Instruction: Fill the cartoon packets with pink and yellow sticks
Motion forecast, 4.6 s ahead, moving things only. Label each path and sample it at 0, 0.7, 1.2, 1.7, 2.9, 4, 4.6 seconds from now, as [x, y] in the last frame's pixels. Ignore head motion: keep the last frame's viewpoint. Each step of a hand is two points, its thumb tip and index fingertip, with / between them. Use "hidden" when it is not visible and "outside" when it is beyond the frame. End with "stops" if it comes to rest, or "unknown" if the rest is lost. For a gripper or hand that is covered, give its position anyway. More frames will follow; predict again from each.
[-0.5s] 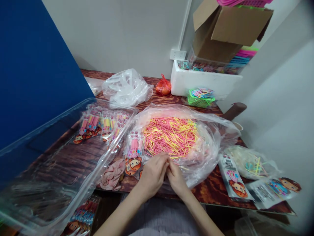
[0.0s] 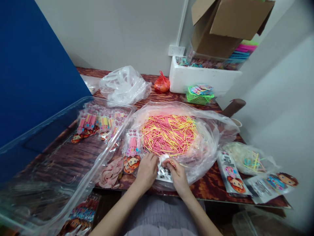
clear cartoon packet: [163, 172] [164, 175] [161, 171] [154, 171] stops
small bunch of pink and yellow sticks: hidden hidden hidden hidden [172, 141] [170, 148] [170, 124]
left hand: [158, 160]/[160, 161] [159, 161]/[158, 166] [154, 161]/[158, 156] [155, 160]/[158, 160] [155, 157]/[158, 158] [133, 143]/[131, 145] [131, 144]/[125, 137]
right hand: [167, 163]/[163, 164] [169, 165]/[164, 165] [172, 162]/[169, 162] [182, 143]/[177, 143] [175, 136]/[173, 138] [170, 145]/[167, 146] [168, 123]/[169, 123]

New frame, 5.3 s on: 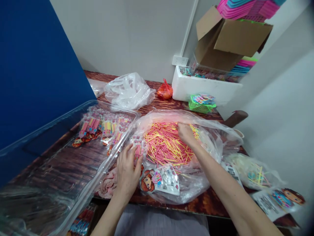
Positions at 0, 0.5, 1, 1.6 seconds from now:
small bunch of pink and yellow sticks: [181, 130] [174, 154] [169, 178] hidden
left hand: [141, 156]/[139, 147] [164, 147]/[161, 142] [170, 154]/[173, 154] [177, 182]/[180, 165]
right hand: [179, 128]/[178, 129] [173, 147]/[174, 155] [167, 175]/[164, 177] [169, 177]/[165, 176]

